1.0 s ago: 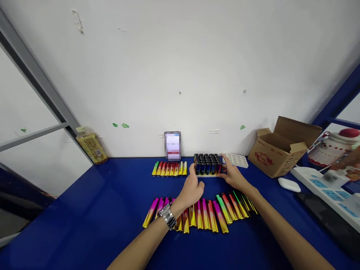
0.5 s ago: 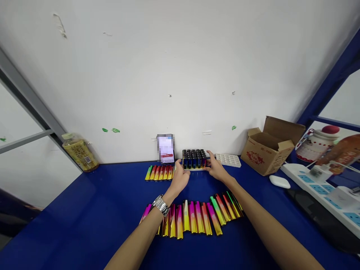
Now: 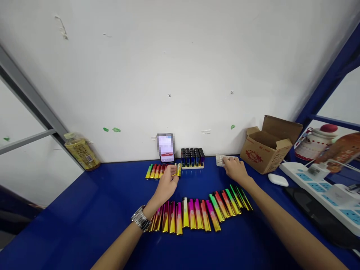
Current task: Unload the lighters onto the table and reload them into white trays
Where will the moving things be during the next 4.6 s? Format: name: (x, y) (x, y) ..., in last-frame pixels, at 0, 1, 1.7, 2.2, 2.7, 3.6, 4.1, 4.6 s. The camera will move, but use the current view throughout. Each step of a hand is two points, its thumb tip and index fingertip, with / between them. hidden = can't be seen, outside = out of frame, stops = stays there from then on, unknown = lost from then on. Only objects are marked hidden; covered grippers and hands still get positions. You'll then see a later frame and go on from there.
white slotted tray: (226, 160) (192, 185) (180, 187) stops
pink and gold lighter: (145, 209) (145, 199) (181, 176) (190, 173) (193, 178) (197, 179) (192, 175) (171, 174)
left hand: (176, 175)/(178, 169) (145, 199)/(145, 200) (182, 177)/(180, 175) (170, 177)/(172, 182) (174, 180)/(172, 186) (172, 178)/(168, 185) (171, 180)/(169, 185) (167, 185)/(169, 183)
right hand: (225, 166)/(224, 163) (191, 192)/(189, 192) (177, 184)/(178, 180) (188, 171)/(188, 178) (195, 164)/(194, 180) (198, 170)/(198, 183) (194, 166)/(190, 174) (176, 168)/(173, 168)

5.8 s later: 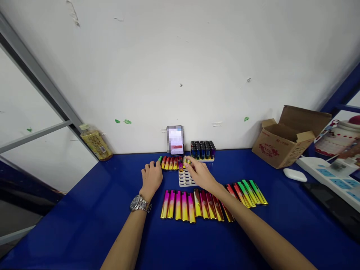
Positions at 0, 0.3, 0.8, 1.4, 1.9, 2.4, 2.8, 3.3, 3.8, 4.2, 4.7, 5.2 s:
white slotted tray: (190, 178) (190, 178) (190, 178) (190, 178) (190, 178) (190, 178) (198, 176) (192, 178) stops
green and gold lighter: (159, 160) (156, 165) (190, 166) (203, 165) (210, 169) (212, 170) (210, 170) (203, 167) (184, 167) stops
red and gold lighter: (164, 163) (164, 163) (164, 163) (164, 163) (164, 163) (164, 163) (164, 163) (164, 163) (164, 163) (163, 161) (160, 164) (193, 163)
left hand: (158, 166)/(158, 163) (155, 167)/(154, 168) (190, 173)/(190, 165) (193, 176)/(194, 169) (192, 176)/(194, 171) (191, 175)/(193, 171) (187, 172)/(189, 170) (175, 166)/(178, 165) (167, 164)/(169, 164) (164, 168)/(167, 164) (158, 167)/(159, 168) (187, 172)/(191, 165)
right hand: (185, 163)/(183, 157) (194, 165)/(189, 166) (190, 168)/(190, 172) (202, 158)/(196, 156) (209, 156)/(206, 170) (210, 161)/(209, 171) (209, 164)/(208, 172) (203, 157)/(199, 165) (184, 165)/(183, 167) (180, 166)/(183, 173) (191, 165)/(195, 176) (193, 166)/(186, 164)

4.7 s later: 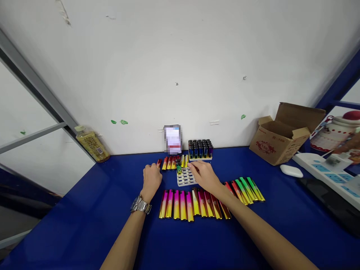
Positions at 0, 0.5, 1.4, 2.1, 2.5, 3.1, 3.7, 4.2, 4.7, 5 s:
red and gold lighter: (159, 164) (190, 162) (209, 166) (209, 166) (208, 166) (185, 168) (182, 171) stops
red and gold lighter: (165, 163) (165, 163) (165, 163) (165, 163) (165, 163) (165, 163) (166, 163) (166, 162) (180, 155) (198, 160)
left hand: (156, 166)/(157, 168) (185, 171)/(189, 164) (172, 165)/(177, 163) (170, 164)/(174, 166) (164, 164)/(166, 161) (165, 166)/(165, 166) (164, 166)/(162, 167) (164, 166)/(162, 168) (173, 163)/(173, 156) (186, 172)/(192, 163)
right hand: (189, 164)/(193, 175) (190, 164)/(184, 163) (208, 154)/(209, 171) (206, 161)/(209, 172) (206, 158)/(208, 171) (186, 168)/(182, 168) (183, 172)/(179, 165) (185, 171)/(176, 168) (190, 167)/(185, 161) (192, 163)/(188, 162)

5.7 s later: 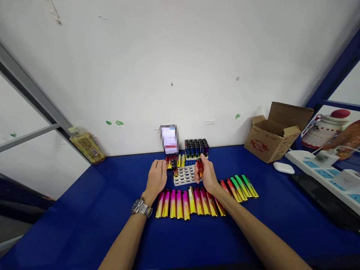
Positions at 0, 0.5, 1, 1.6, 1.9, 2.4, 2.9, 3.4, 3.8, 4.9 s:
red and gold lighter: (200, 167) (202, 166) (203, 165) (184, 166) (178, 173) (177, 174) stops
red and gold lighter: (167, 160) (167, 160) (167, 160) (166, 162) (163, 164) (163, 165) (162, 165) (177, 158) (194, 161) (200, 167)
left hand: (164, 162)/(168, 164) (165, 163)/(168, 166) (164, 163)/(166, 165) (164, 167)/(166, 162) (165, 167)/(165, 167) (164, 167)/(163, 169) (163, 167)/(161, 169) (173, 167)/(177, 158) (177, 170)/(181, 167) (166, 163)/(168, 169)
right hand: (201, 154)/(197, 171) (202, 156)/(202, 170) (202, 159)/(203, 170) (185, 166)/(184, 168) (178, 172)/(176, 170) (176, 172)/(174, 173) (176, 175)/(179, 175) (186, 164)/(181, 156) (193, 159)/(187, 162) (200, 157)/(202, 171)

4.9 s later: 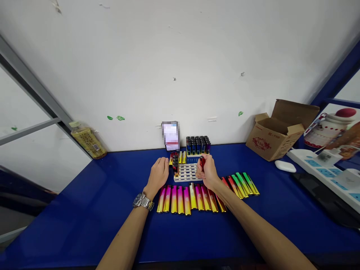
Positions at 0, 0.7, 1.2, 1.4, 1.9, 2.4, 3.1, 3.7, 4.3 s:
white slotted tray: (187, 173) (187, 173) (186, 173) (185, 174) (186, 172) (195, 171) (201, 164) (199, 162) (199, 162)
red and gold lighter: (202, 163) (202, 163) (189, 163) (182, 167) (178, 173) (191, 163) stops
red and gold lighter: (171, 159) (171, 159) (171, 159) (171, 159) (171, 159) (171, 159) (171, 159) (172, 157) (192, 158)
left hand: (167, 159)/(168, 166) (172, 180)/(173, 179) (177, 181)/(174, 179) (178, 181)/(175, 180) (179, 182)/(174, 181) (183, 180)/(182, 176) (169, 136)/(169, 137) (171, 161)/(168, 162) (191, 164)/(191, 162)
right hand: (201, 154)/(203, 167) (202, 155)/(203, 167) (190, 159)/(188, 161) (184, 165)/(182, 167) (179, 172)/(177, 173) (190, 172)/(192, 174) (200, 166)/(198, 166) (196, 164)/(195, 160) (192, 160)/(191, 162)

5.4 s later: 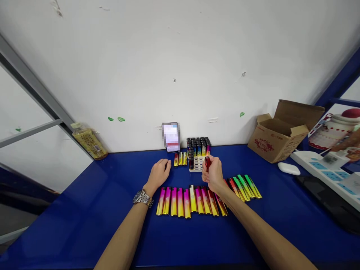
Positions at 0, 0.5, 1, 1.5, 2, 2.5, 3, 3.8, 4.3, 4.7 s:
red and gold lighter: (208, 164) (207, 164) (207, 163) (206, 160) (196, 153) (196, 154) (196, 155) (194, 157) hidden hidden
red and gold lighter: (176, 159) (176, 159) (176, 159) (176, 159) (176, 159) (176, 159) (176, 159) (172, 158) (189, 154) (205, 154)
left hand: (170, 161)/(170, 168) (171, 161)/(170, 167) (170, 161)/(170, 167) (171, 161)/(170, 167) (171, 161)/(170, 167) (171, 161)/(171, 167) (174, 164)/(178, 160) (168, 161)/(167, 163) (187, 164)/(183, 163) (175, 159)/(175, 165)
right hand: (208, 157)/(207, 166) (207, 158)/(206, 167) (207, 159)/(207, 167) (207, 151)/(203, 163) (199, 151)/(198, 151) (198, 150)/(200, 158) (198, 151)/(199, 159) (193, 154)/(193, 160) (185, 156)/(185, 155) (206, 144)/(202, 154)

